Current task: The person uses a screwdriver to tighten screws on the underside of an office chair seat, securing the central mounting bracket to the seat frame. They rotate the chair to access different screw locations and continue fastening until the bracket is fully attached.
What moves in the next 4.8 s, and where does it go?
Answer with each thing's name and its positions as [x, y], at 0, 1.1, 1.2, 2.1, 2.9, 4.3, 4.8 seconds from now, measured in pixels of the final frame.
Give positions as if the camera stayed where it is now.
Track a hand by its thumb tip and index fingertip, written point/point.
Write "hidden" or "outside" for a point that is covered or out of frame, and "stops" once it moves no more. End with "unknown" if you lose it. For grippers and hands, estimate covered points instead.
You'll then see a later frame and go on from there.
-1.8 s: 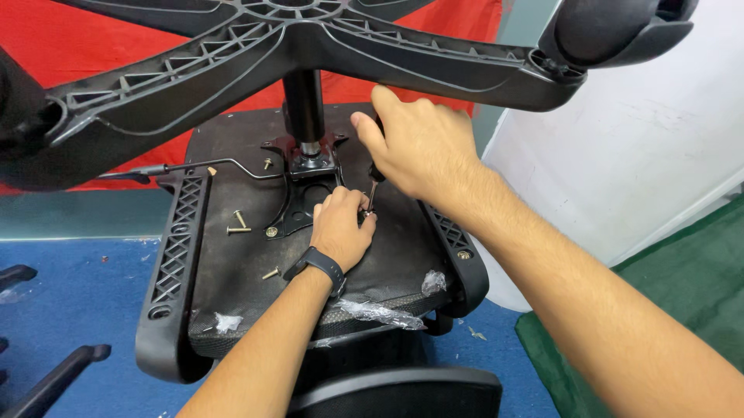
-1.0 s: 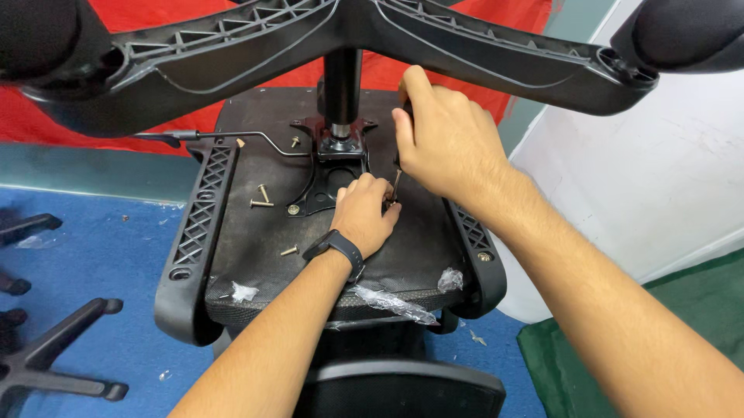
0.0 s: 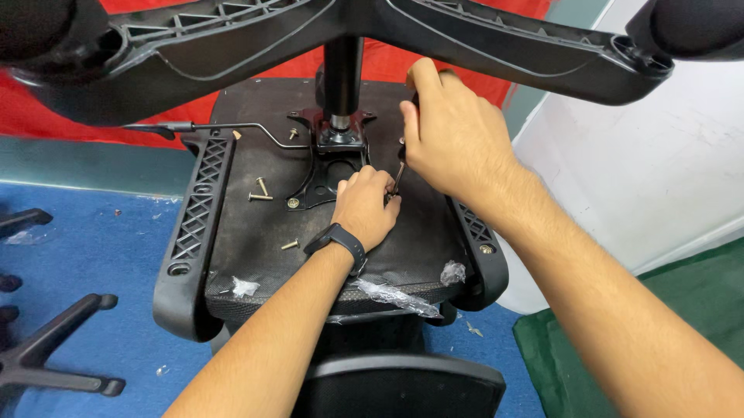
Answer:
black-handled screwdriver: [403, 153] [401, 155] [405, 153] [403, 155] [405, 157] [410, 155] [420, 147]
right hand: [400, 102]/[415, 83] [391, 120]/[420, 107] [394, 118]/[428, 113] [401, 115]/[418, 95] [415, 102]/[432, 101] [421, 104]/[438, 95] [430, 95]/[431, 83]

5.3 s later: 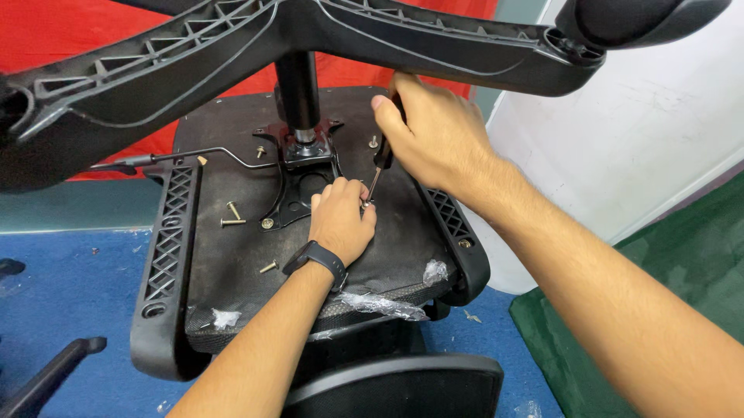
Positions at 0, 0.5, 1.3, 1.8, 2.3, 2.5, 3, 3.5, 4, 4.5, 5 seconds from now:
black-handled screwdriver: [384, 154] [382, 155] [394, 152] [395, 155] [384, 157] [380, 159] [366, 163] stops
right hand: [383, 107]/[399, 108] [361, 116]/[386, 112] [406, 107]/[414, 100] [398, 112]/[417, 100] [370, 121]/[400, 113] [384, 109]/[386, 92] [355, 113]/[381, 104] [344, 114]/[382, 105] [350, 117]/[390, 104] [346, 122]/[380, 109] [350, 114]/[376, 104]

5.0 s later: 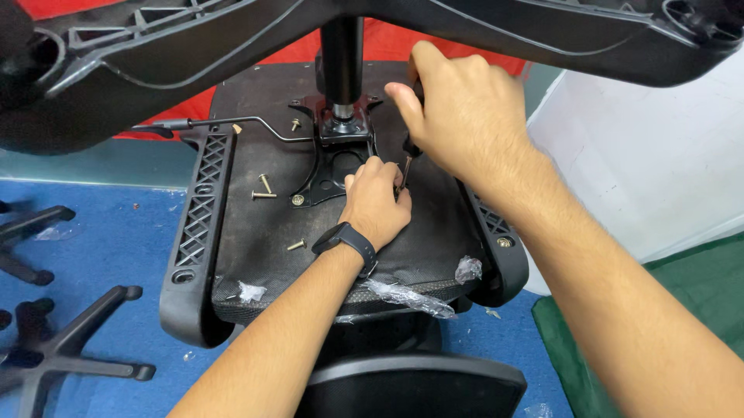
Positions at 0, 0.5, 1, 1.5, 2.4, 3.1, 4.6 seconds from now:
black-handled screwdriver: [412, 144] [395, 172] [398, 162] [406, 152] [422, 142] [421, 143] [396, 133]
right hand: [397, 91]/[426, 82] [380, 101]/[396, 83] [404, 91]/[415, 66] [416, 88]/[440, 70] [412, 99]/[447, 98] [431, 91]/[446, 80] [385, 106]/[396, 82]

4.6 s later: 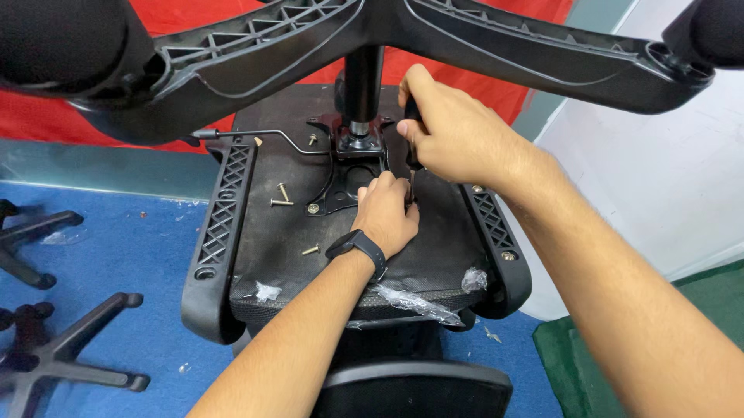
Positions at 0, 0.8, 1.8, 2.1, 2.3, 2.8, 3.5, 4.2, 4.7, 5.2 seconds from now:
black-handled screwdriver: [413, 151] [436, 143] [515, 245] [509, 245] hidden hidden hidden hidden hidden hidden
left hand: [413, 208]/[408, 199] [412, 211]/[411, 203] [414, 210]/[409, 204] [412, 210]/[408, 204] [411, 211]/[408, 203] [413, 212]/[408, 208] [412, 219]/[416, 213] [407, 216]/[411, 202] [421, 229]/[417, 212] [420, 235]/[413, 218]
right hand: [404, 126]/[415, 105] [421, 146]/[448, 111] [487, 240]/[512, 242] [482, 251]/[512, 256] [486, 259]/[510, 263] [483, 259]/[514, 266] [478, 281]/[508, 284] [474, 320]/[525, 264] [469, 311]/[521, 300] [454, 317]/[497, 319]

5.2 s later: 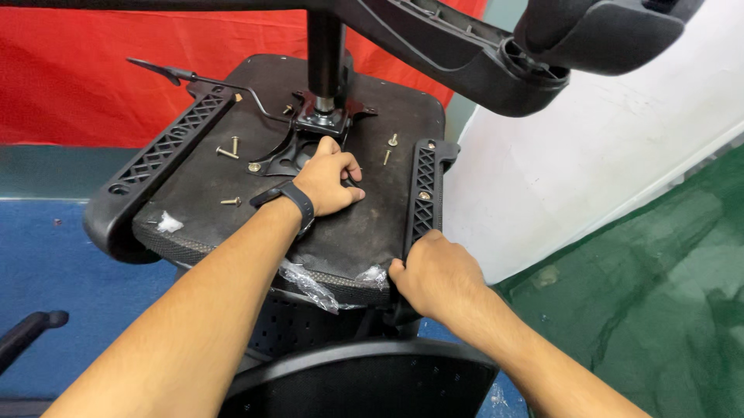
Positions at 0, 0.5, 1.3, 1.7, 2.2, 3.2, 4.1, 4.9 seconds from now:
black-handled screwdriver: hidden hidden hidden hidden hidden [371, 235] [362, 238] [355, 248]
black office chair: [309, 149] [304, 151] [289, 150] [281, 147] [284, 151] [319, 150] [328, 156] [335, 153]
left hand: [362, 197]/[354, 181] [357, 205]/[350, 186] [354, 206]/[342, 190] [361, 226]/[330, 191] [333, 264]/[316, 181] [284, 271]/[308, 192] [237, 261]/[280, 171] [235, 239]/[259, 192]
right hand: [392, 263]/[433, 262] [361, 281]/[383, 253] [300, 297]/[343, 261] [248, 308]/[294, 268] [165, 383]/[170, 371] [360, 239]/[376, 224] [344, 243]/[361, 227] [328, 255]/[366, 243]

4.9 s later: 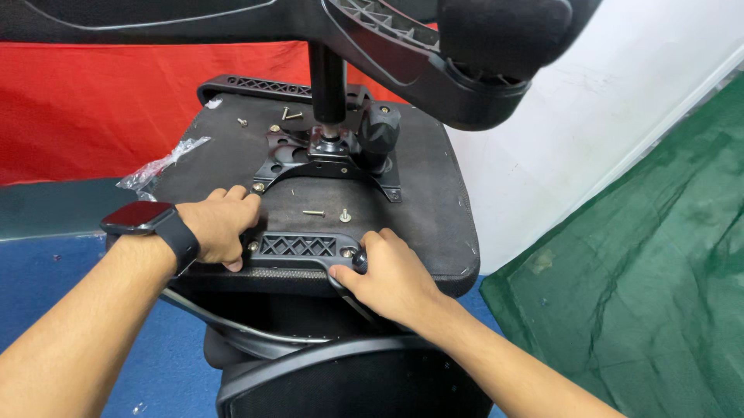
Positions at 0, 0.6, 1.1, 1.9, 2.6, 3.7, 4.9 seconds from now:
black-handled screwdriver: [359, 262] [355, 251] [404, 277] [411, 297] [412, 301] [347, 315] [326, 315]
black office chair: [325, 170] [312, 176] [306, 175] [306, 181] [301, 185] [270, 183] [280, 189]
silver screw with washer: [344, 215] [344, 215] [330, 215] [307, 216] hidden [227, 207] [252, 220]
left hand: [234, 269]/[251, 218] [315, 226]/[313, 211] [343, 230]/[340, 221] [309, 232]/[317, 211] [308, 218]/[311, 211] [242, 198]/[243, 199] [260, 204]/[261, 206]
right hand: [334, 273]/[368, 255] [329, 262]/[357, 247] [351, 237]/[357, 240] [353, 249]/[369, 261] [336, 264]/[366, 255] [267, 271]/[297, 258] [251, 273]/[275, 257]

